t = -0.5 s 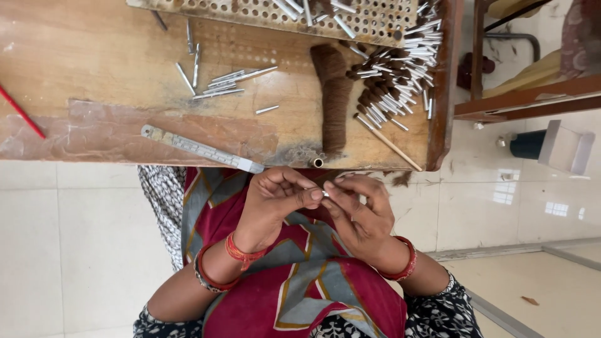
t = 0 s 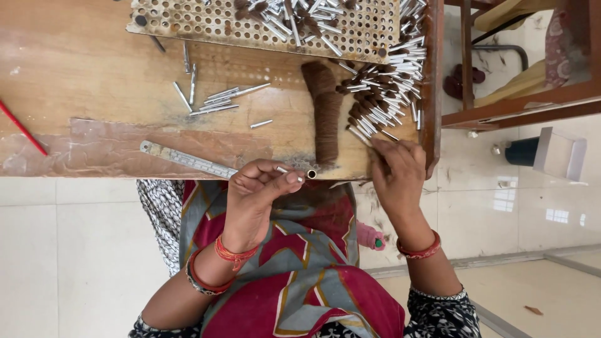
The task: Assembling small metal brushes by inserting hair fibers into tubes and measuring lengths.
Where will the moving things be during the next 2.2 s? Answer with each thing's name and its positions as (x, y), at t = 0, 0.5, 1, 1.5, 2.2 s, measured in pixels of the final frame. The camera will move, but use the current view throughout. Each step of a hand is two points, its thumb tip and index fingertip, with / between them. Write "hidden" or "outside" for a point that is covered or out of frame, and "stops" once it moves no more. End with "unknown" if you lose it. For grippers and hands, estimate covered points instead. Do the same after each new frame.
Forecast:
small metal brush tube: (289, 175) (293, 170) (287, 163) (318, 189) (319, 194)
thin wooden stick: (376, 150) (323, 188) (329, 181) (375, 152) (375, 152)
left hand: (290, 180)/(287, 170) (290, 173)/(290, 163) (291, 174)/(287, 163) (315, 200)/(313, 188) (318, 205)/(315, 194)
right hand: (372, 155)/(374, 143) (336, 198)/(333, 188) (340, 191)/(337, 181) (328, 194)/(328, 180) (326, 193)/(328, 189)

